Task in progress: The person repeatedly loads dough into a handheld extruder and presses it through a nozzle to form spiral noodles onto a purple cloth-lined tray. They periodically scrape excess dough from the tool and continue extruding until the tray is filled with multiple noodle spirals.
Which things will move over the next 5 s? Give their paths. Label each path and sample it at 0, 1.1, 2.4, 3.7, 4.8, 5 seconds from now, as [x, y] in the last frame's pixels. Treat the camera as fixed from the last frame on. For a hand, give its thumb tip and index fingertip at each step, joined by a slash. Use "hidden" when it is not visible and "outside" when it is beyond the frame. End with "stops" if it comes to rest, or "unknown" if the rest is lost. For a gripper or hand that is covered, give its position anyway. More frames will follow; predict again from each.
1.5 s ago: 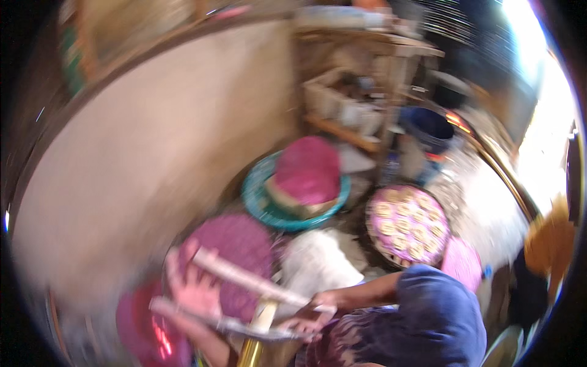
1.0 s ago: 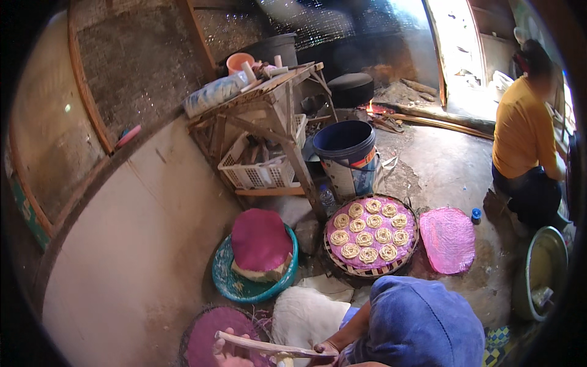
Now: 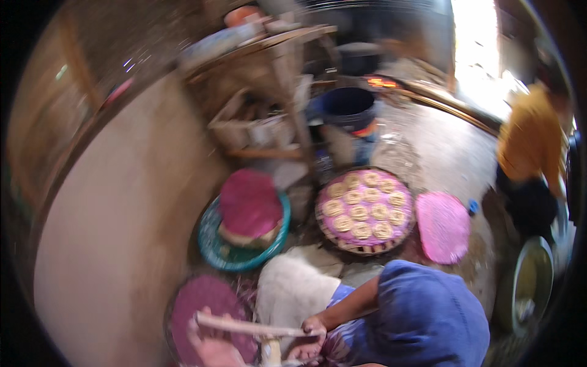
dark-handled extruder barrel with brass nozzle: [271, 363] [205, 355] [211, 356] [215, 326] [199, 300] [195, 304]
pale wooden extruder plunger: [261, 329] [184, 341] [196, 343] [202, 312] [187, 288] [184, 290]
left hand: [181, 366]/[181, 307] outside/[150, 363] outside [158, 341]/[159, 334] [145, 316]/[148, 306] [143, 316]/[147, 307]
right hand: [290, 327]/[279, 363] [197, 337]/[218, 327] [212, 330]/[210, 340] [204, 287]/[233, 304] [191, 278]/[223, 282] [190, 277]/[225, 283]

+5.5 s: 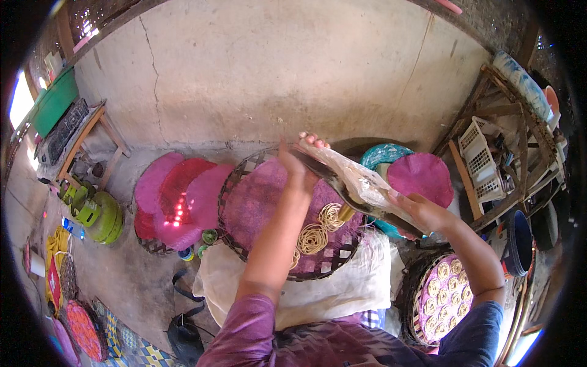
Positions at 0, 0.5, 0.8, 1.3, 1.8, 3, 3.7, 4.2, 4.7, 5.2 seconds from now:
dark-handled extruder barrel with brass nozzle: [352, 202] [359, 196] [341, 186] [355, 175] [353, 171] [275, 230] [226, 294] [254, 216] [260, 220] [266, 216]
pale wooden extruder plunger: [361, 182] [364, 178] [346, 166] [362, 160] [362, 157] [291, 264] [253, 311] [262, 197] [259, 199] [268, 199]
left hand: [281, 133]/[300, 135] [285, 138]/[291, 140] [258, 127]/[267, 130] [290, 120]/[310, 122] [290, 113]/[308, 115] [156, 144]/[189, 207] [166, 254]/[223, 305] [160, 163]/[182, 167] [170, 177]/[185, 181] [181, 174]/[197, 181]
right hand: [392, 192]/[391, 221] [377, 188]/[350, 204] [352, 197]/[344, 198] [389, 162]/[386, 189] [393, 161]/[393, 185] [358, 210]/[343, 199] [347, 215]/[339, 208] [294, 191]/[299, 229] [285, 190]/[312, 220] [297, 192]/[322, 220]

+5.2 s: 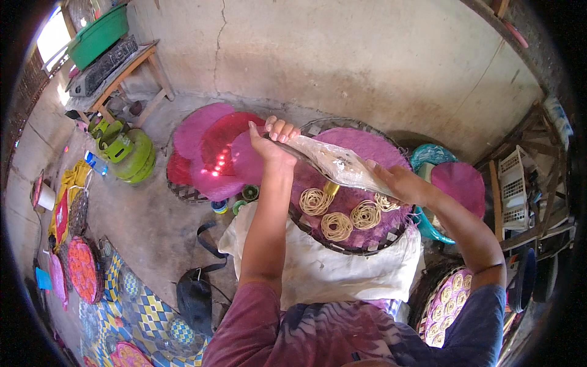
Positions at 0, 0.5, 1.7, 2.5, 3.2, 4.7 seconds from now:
dark-handled extruder barrel with brass nozzle: [333, 182] [325, 179] [339, 269] [328, 139] [287, 107] [359, 159]
pale wooden extruder plunger: [339, 165] [330, 163] [318, 259] [444, 146] [309, 133] [284, 137]
metal dough spoon: hidden hidden hidden hidden [428, 223] [435, 175]
left hand: [246, 121]/[265, 131] [235, 130]/[248, 139] [356, 255]/[358, 243] [351, 137]/[356, 120] [296, 107]/[295, 74] [365, 159]/[365, 144]
right hand: [373, 164]/[382, 198] [346, 160]/[326, 187] [383, 230]/[367, 182] [503, 144]/[497, 137] [436, 233]/[437, 231] [455, 185]/[445, 170]

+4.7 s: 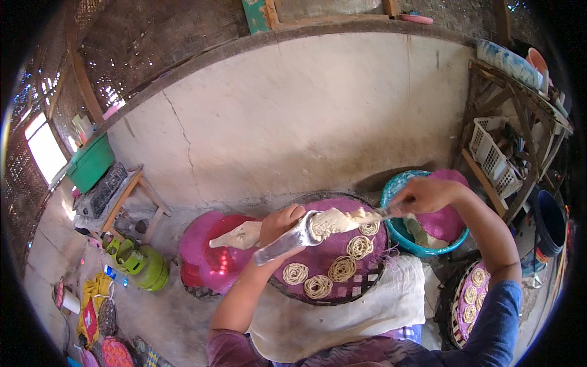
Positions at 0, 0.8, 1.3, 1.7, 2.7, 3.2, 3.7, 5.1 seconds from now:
dark-handled extruder barrel with brass nozzle: [305, 231] [273, 224] [258, 196] [287, 189] [273, 200] [301, 271] [318, 272] [324, 241]
pale wooden extruder plunger: [242, 236] [219, 249] [237, 243] [244, 236] [339, 259] [351, 221] [320, 240] [325, 223]
metal dough spoon: [374, 214] [305, 212] [300, 193] [338, 203] hidden hidden hidden hidden
left hand: [311, 229]/[303, 219] [282, 223]/[273, 213] [276, 192]/[267, 183] [297, 185]/[291, 175] [276, 203]/[280, 204] [328, 278]/[322, 260] [332, 284]/[326, 253] [257, 203]/[268, 201]
right hand: [398, 212]/[384, 204] [332, 217]/[314, 206] [321, 219]/[316, 195] [351, 221]/[347, 209] [360, 226]/[323, 255] [355, 270]/[357, 206] [356, 255]/[342, 267] [351, 223]/[355, 242]

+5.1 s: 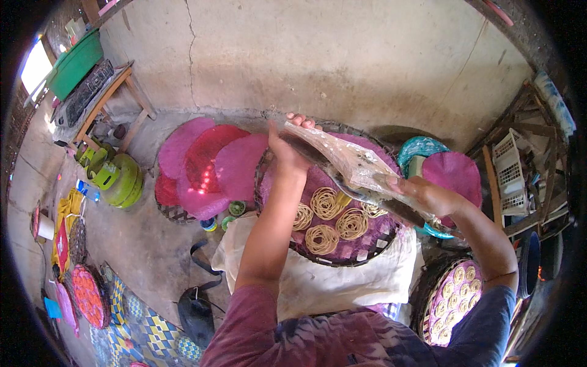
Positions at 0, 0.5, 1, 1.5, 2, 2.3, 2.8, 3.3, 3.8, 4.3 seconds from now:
dark-handled extruder barrel with brass nozzle: [349, 189] [341, 186] [347, 165] [366, 172] [369, 179] [365, 182] [353, 155] [372, 152] [378, 157] [377, 161]
pale wooden extruder plunger: [356, 167] [347, 162] [361, 138] [375, 152] [376, 161] [370, 162] [363, 136] [380, 135] [385, 141] [379, 144]
left hand: [269, 117]/[286, 117] [254, 121]/[261, 124] [268, 92]/[292, 94] [291, 103]/[308, 103] [305, 110]/[313, 115] [300, 112]/[300, 116] [281, 78]/[296, 85] [308, 91]/[323, 92] [314, 96]/[326, 98] [313, 100]/[316, 104]
right hand: [393, 179]/[381, 200] [367, 176]/[342, 193] [402, 146]/[382, 177] [406, 150]/[400, 185] [412, 163]/[398, 194] [395, 162]/[365, 178] [410, 138]/[384, 164] [410, 134]/[409, 169] [415, 142]/[416, 178] [396, 149]/[375, 161]

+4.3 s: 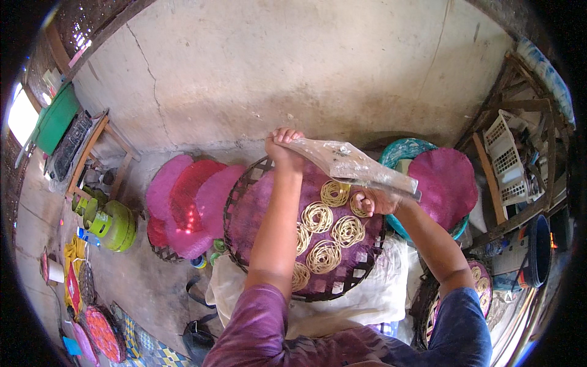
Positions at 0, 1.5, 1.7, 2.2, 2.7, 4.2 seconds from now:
dark-handled extruder barrel with brass nozzle: [349, 182] [331, 157] [335, 152] [335, 142] [387, 164] hidden
pale wooden extruder plunger: [349, 162] [332, 139] [341, 137] [344, 127] [402, 156] [294, 314]
woven tray lined with purple cloth: [305, 225] [305, 225] [305, 225] [305, 225] [306, 224] [319, 226]
left hand: [271, 129]/[273, 134] [262, 113]/[270, 114] [271, 108]/[291, 110] [320, 133]/[322, 152] [287, 161]/[280, 146] [317, 323]/[324, 303]
right hand: [366, 167]/[343, 184] [359, 133]/[378, 166] [368, 134]/[377, 168] [374, 132]/[373, 163] [428, 179]/[407, 198] [346, 318]/[341, 292]

